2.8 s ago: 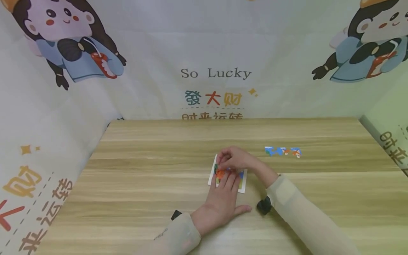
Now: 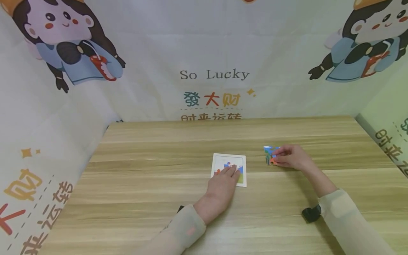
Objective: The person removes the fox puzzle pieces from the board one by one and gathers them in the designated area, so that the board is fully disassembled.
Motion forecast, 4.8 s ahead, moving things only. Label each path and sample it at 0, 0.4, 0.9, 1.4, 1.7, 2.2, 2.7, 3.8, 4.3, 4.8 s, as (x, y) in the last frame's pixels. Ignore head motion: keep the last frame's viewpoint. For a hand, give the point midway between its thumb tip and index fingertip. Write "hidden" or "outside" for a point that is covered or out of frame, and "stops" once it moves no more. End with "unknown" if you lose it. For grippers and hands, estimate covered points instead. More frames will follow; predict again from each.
right hand: (263, 156) (264, 156) (264, 155) (266, 153) (263, 148) (248, 146) (230, 152) (224, 160) (225, 160) (225, 155)

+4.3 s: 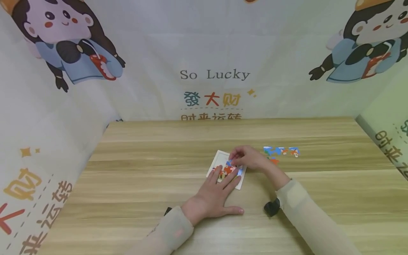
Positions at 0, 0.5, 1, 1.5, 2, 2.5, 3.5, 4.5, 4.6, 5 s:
orange and blue fox body puzzle piece: (228, 167) (228, 163) (245, 156) (272, 153) (283, 155) (286, 159) (285, 161) stops
right hand: (224, 160) (225, 155) (239, 148) (261, 145) (272, 147) (273, 152) (275, 151) (255, 147) (251, 148) (236, 153)

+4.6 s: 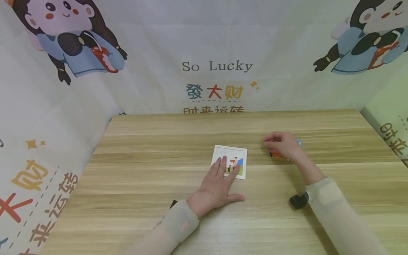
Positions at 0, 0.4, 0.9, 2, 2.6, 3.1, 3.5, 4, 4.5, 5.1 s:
white, orange and blue fox chest puzzle piece: (237, 161) (237, 161) (237, 161) (237, 160) (242, 153) (255, 147) (264, 144) (275, 142) (289, 144) (300, 148)
right hand: (254, 142) (239, 146) (230, 156) (229, 155) (234, 147) (245, 141) (253, 139) (265, 138) (277, 139) (288, 145)

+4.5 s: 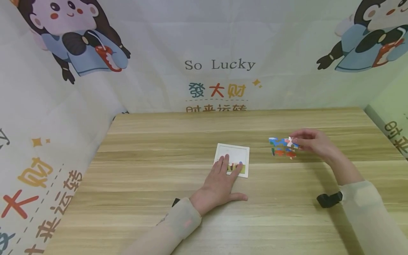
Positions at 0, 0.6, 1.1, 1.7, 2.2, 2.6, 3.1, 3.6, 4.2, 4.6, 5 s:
white, orange and blue fox chest puzzle piece: (291, 142) (303, 147) (304, 153) stops
right hand: (279, 138) (291, 144) (290, 150) (291, 148) (283, 141) (270, 140) (247, 142) (229, 147) (216, 155) stops

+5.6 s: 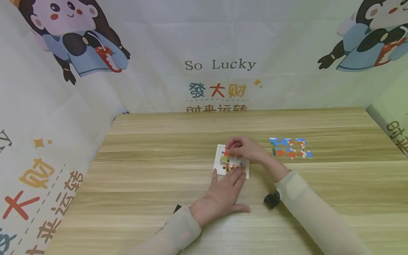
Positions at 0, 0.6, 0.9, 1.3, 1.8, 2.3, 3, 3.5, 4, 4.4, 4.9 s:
orange and green fox hind leg puzzle piece: (226, 157) (254, 151) (265, 154) (276, 159) (281, 162) stops
green puzzle piece with dark fox legs: (229, 168) (229, 168) (229, 168) (229, 168) (229, 168) (229, 168) (229, 168) (229, 168) (229, 163) (229, 161) (230, 152)
left hand: (240, 186) (240, 178) stops
right hand: (221, 149) (246, 143) (257, 147) (266, 152) (269, 155) (270, 154) (249, 144) (226, 148) (220, 156) (217, 156) (219, 146)

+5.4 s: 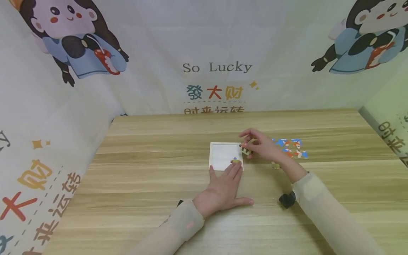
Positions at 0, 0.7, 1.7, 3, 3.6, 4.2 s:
green puzzle piece with dark fox legs: (246, 150) (286, 157) (292, 163) (291, 166) (291, 166) hidden
right hand: (235, 140) (277, 152) (284, 158) (282, 154) (264, 148) (240, 148)

